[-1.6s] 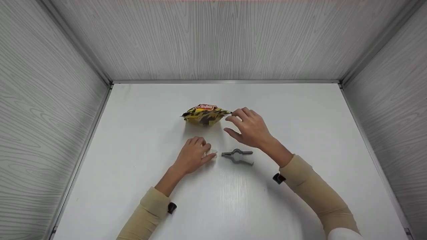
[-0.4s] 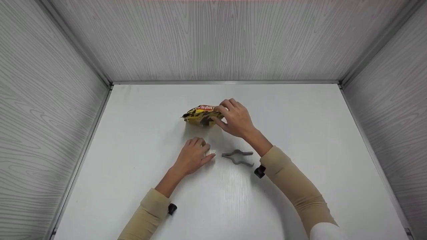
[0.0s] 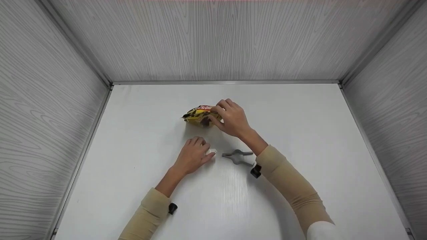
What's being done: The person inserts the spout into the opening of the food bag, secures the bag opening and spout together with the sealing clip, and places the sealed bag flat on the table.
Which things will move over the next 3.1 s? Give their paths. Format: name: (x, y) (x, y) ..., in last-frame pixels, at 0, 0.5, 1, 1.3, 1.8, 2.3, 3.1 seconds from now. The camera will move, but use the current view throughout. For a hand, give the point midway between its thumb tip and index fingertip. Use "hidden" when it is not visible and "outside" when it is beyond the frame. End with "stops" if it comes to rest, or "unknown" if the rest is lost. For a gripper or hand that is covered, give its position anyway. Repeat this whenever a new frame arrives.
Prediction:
yellow and black food bag: (206, 116) (206, 116) (208, 117) (210, 117) (214, 118) (217, 119) (225, 118)
right hand: (208, 110) (209, 109) (215, 106) (218, 106) (223, 106) (227, 106) (236, 106)

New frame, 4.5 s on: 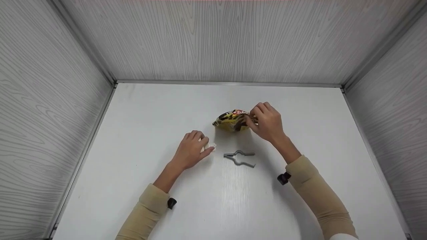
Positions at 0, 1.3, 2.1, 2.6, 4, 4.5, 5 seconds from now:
white plastic spout: (211, 146) (212, 131) (215, 122) (217, 120) stops
left hand: (207, 142) (208, 128) (211, 119) (213, 117) stops

